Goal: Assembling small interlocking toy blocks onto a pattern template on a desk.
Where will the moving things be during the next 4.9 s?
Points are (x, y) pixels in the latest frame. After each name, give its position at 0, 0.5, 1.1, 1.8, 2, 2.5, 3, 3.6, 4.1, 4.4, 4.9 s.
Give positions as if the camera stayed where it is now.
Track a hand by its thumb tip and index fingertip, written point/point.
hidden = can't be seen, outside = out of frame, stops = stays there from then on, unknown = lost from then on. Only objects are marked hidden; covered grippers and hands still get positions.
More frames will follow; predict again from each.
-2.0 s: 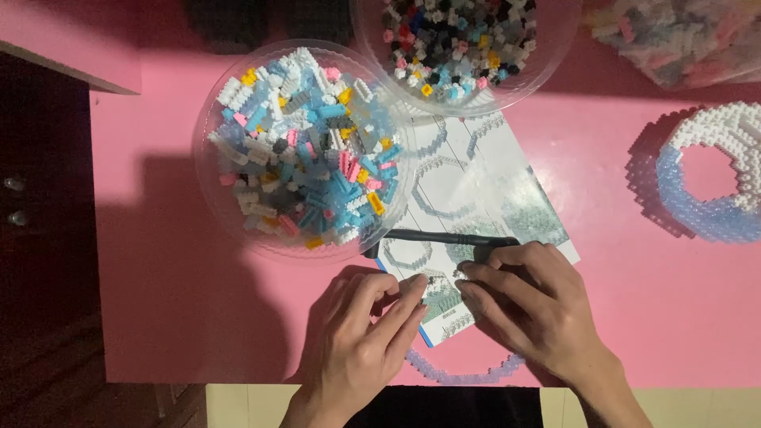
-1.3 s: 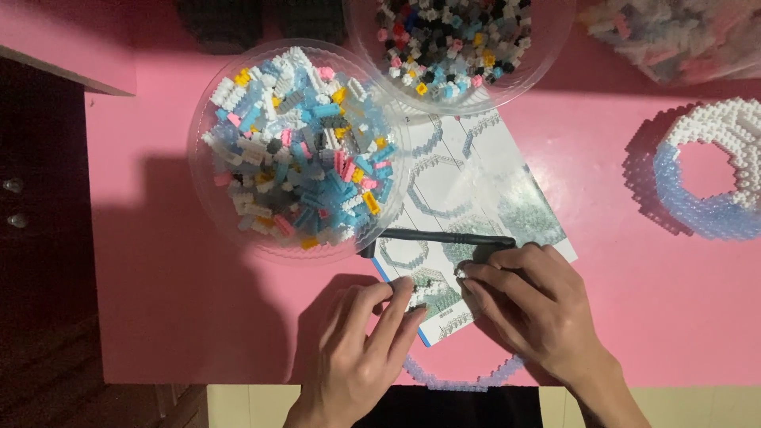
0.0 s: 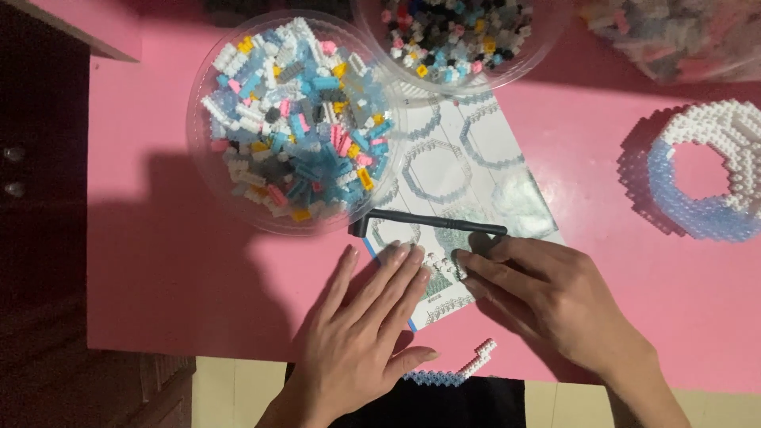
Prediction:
left hand: (446, 352)/(427, 264) (460, 357)/(441, 265) (459, 357)/(436, 256) (456, 355)/(435, 256) (456, 354)/(435, 257) (456, 356)/(435, 256) (453, 357)/(418, 277) (456, 357)/(434, 258) stops
right hand: (470, 282)/(458, 253) (459, 282)/(457, 256) (474, 285)/(463, 256) (473, 280)/(462, 264) (472, 282)/(457, 259) (452, 298)/(471, 274) (464, 287)/(453, 265) (448, 310)/(454, 263) (463, 313)/(457, 267) (462, 305)/(460, 281) (487, 297)/(461, 266)

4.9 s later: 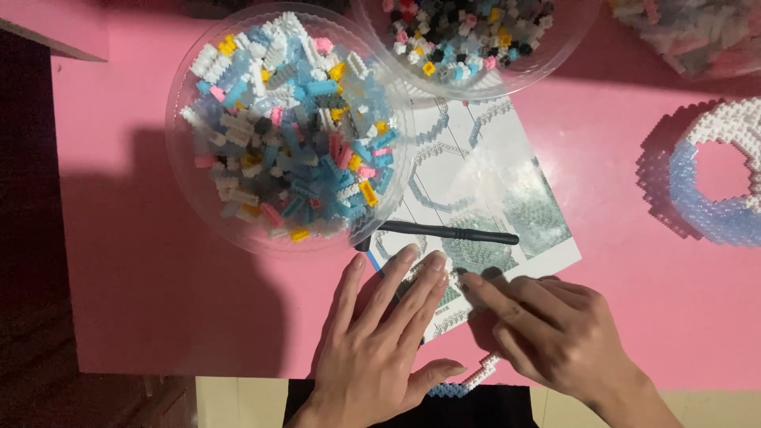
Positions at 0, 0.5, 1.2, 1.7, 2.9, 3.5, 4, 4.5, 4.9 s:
white and blue open ring of blocks: (435, 332) (440, 336) (474, 324) (470, 310) (477, 315) stops
left hand: (470, 369)/(446, 268) (454, 395)/(430, 274) (405, 357)/(385, 329) (399, 321)/(392, 302) (423, 342)/(401, 294) (422, 344)/(404, 290) (423, 340)/(405, 288) stops
right hand: (500, 310)/(472, 280) (453, 323)/(470, 269) (455, 292)/(462, 270) (459, 273)/(468, 258) (439, 326)/(419, 296) (445, 327)/(421, 296) (448, 319)/(431, 285) (444, 315)/(430, 285) (435, 314)/(426, 277)

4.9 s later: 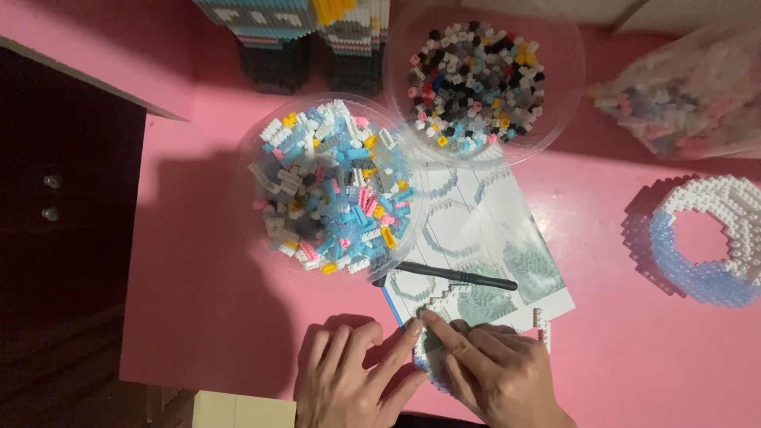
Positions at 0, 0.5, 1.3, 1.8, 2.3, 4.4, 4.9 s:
right hand: (441, 346)/(433, 311) (453, 345)/(441, 313) (453, 342)/(443, 310) (458, 339)/(440, 312) (458, 336)/(439, 311) (465, 336)/(443, 304) (455, 337)/(458, 303)

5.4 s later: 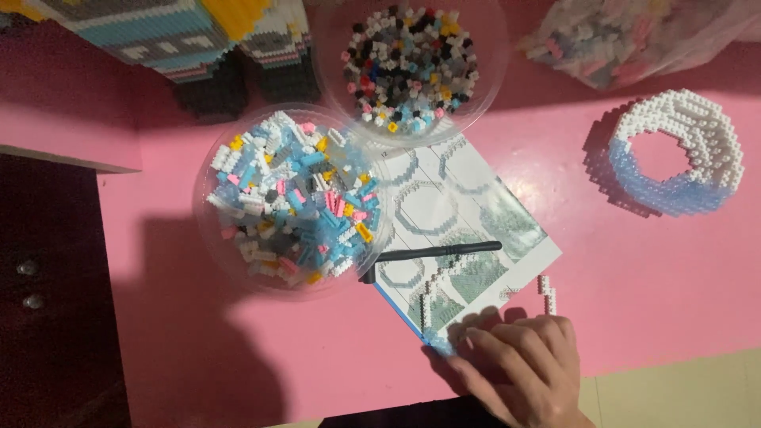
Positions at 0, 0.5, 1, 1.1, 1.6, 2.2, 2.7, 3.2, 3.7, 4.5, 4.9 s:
white and blue open ring of blocks: (485, 311) (480, 313) (480, 311) (480, 312) (512, 284) (485, 242) (474, 222) (476, 221) (472, 222) (461, 245) (463, 244)
small black plastic hammer: (432, 252) (432, 252) (432, 252) (432, 252) (428, 254) (430, 291) stops
right hand: (444, 354)/(473, 335) (450, 306)/(444, 278) (445, 294)/(434, 269) (444, 292)/(435, 271) (489, 258)/(497, 243) (449, 208)/(442, 185) (428, 200)/(416, 176) (453, 246)/(420, 221) (445, 232)/(414, 208) (435, 249)/(404, 228) (434, 244)/(401, 228)

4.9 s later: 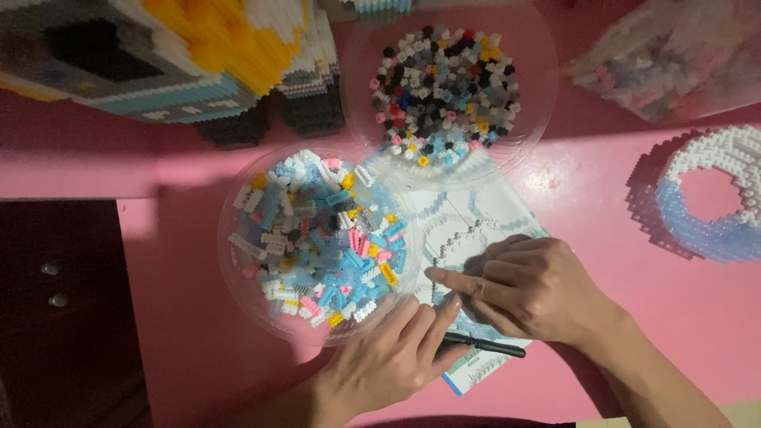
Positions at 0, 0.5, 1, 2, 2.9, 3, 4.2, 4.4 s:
right hand: (465, 286)/(432, 268) (473, 271)/(436, 259) (485, 277)/(447, 257) (487, 281)/(450, 260) (485, 261)/(455, 239) (484, 258)/(456, 235) (496, 263)/(464, 239) (495, 263)/(464, 240)

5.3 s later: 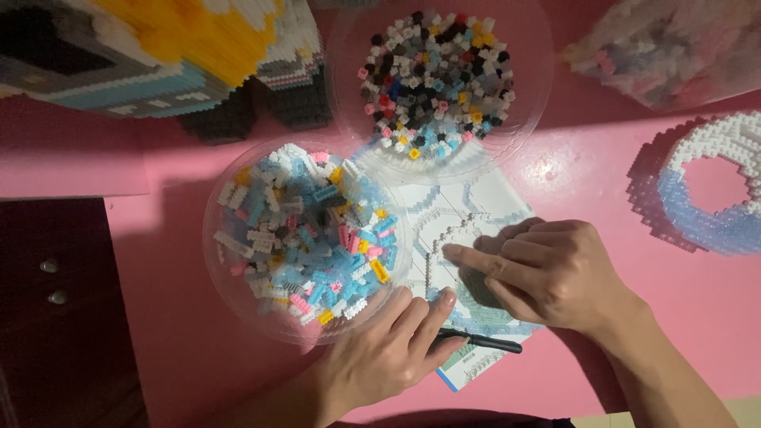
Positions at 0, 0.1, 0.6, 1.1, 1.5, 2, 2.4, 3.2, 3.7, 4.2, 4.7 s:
right hand: (487, 267)/(452, 244) (482, 272)/(446, 250) (479, 270)/(441, 250) (486, 276)/(446, 254) (482, 272)/(444, 254) (484, 267)/(449, 244) (481, 254)/(450, 233) (488, 260)/(455, 238) (489, 258)/(458, 233) (488, 253)/(457, 228) (494, 253)/(463, 229)

